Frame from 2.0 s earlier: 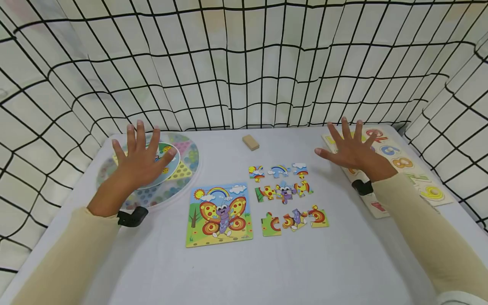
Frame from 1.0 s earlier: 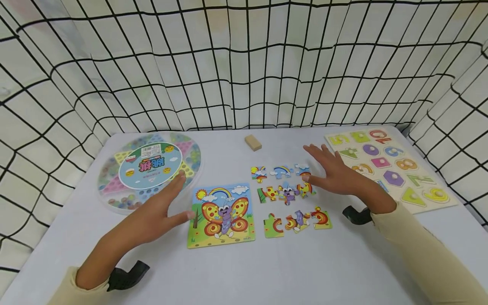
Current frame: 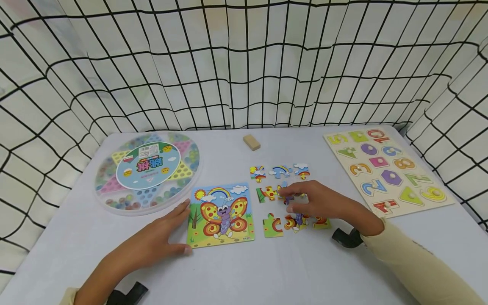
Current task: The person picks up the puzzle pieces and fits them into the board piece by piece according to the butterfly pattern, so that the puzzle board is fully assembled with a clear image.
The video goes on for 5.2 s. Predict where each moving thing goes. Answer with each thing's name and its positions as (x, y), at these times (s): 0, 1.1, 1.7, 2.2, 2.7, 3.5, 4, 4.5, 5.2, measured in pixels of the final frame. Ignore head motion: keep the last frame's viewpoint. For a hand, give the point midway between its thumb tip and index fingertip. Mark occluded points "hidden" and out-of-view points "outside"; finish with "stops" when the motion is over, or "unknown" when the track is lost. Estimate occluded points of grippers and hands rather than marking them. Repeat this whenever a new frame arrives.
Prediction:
green corner puzzle piece with grass and wing edge: (273, 226) (273, 226) (271, 227) (271, 227) (271, 229) (261, 221) (241, 222) (220, 224) (203, 228)
right hand: (272, 202) (260, 217) (261, 221) (263, 221) (261, 220) (252, 210) (232, 212) (211, 213) (196, 219)

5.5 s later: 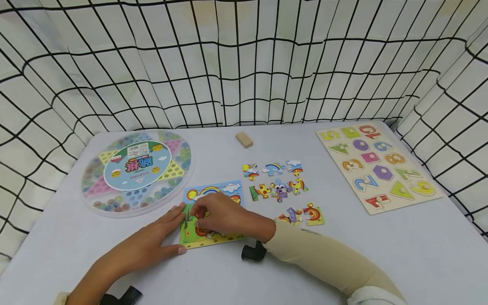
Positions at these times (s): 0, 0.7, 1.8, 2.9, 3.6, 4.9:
right hand: (186, 219) (185, 222) (191, 218) (234, 206) (259, 210) (277, 219)

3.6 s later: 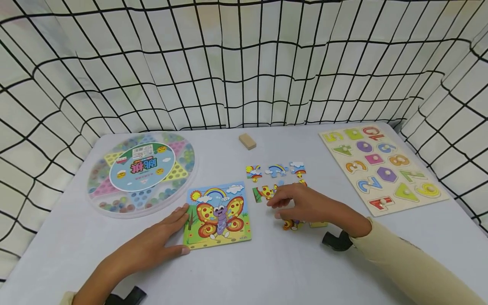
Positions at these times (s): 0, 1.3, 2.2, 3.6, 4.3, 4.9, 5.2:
puzzle piece with purple butterfly body: (292, 224) (293, 221) (293, 220) (270, 218) (255, 218) (240, 223) (231, 227)
right hand: (263, 212) (281, 221) (282, 217) (260, 213) (245, 213) (231, 216) (221, 219)

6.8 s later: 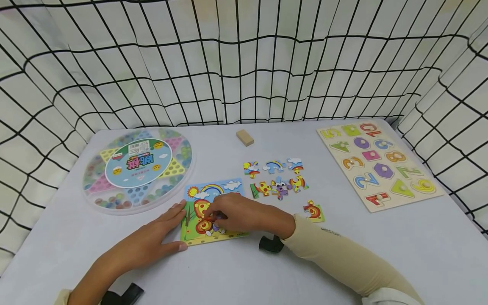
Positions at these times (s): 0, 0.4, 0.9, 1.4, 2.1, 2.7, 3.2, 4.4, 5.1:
right hand: (201, 221) (201, 223) (200, 224) (200, 225) (199, 224) (201, 216) (218, 210) (268, 203) (289, 204)

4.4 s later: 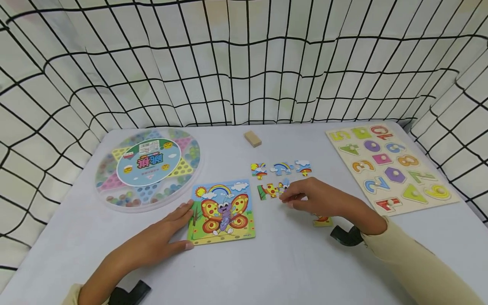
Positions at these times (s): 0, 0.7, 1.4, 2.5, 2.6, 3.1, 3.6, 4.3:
corner puzzle piece with red-orange wing: (323, 221) (323, 221) (321, 215) (322, 215) (322, 214) (319, 206) (308, 206) (277, 205)
right hand: (275, 205) (296, 206) (307, 209) (310, 210) (309, 210) (308, 199) (297, 198) (266, 197)

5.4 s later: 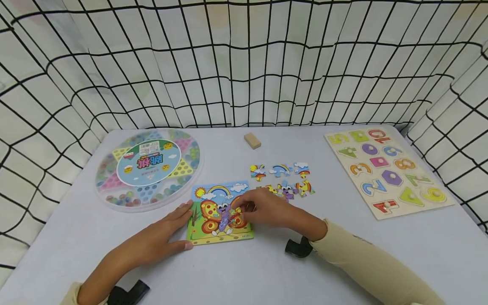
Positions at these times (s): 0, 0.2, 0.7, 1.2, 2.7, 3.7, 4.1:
right hand: (228, 213) (227, 213) (227, 213) (229, 215) (224, 223) (225, 222) (224, 217)

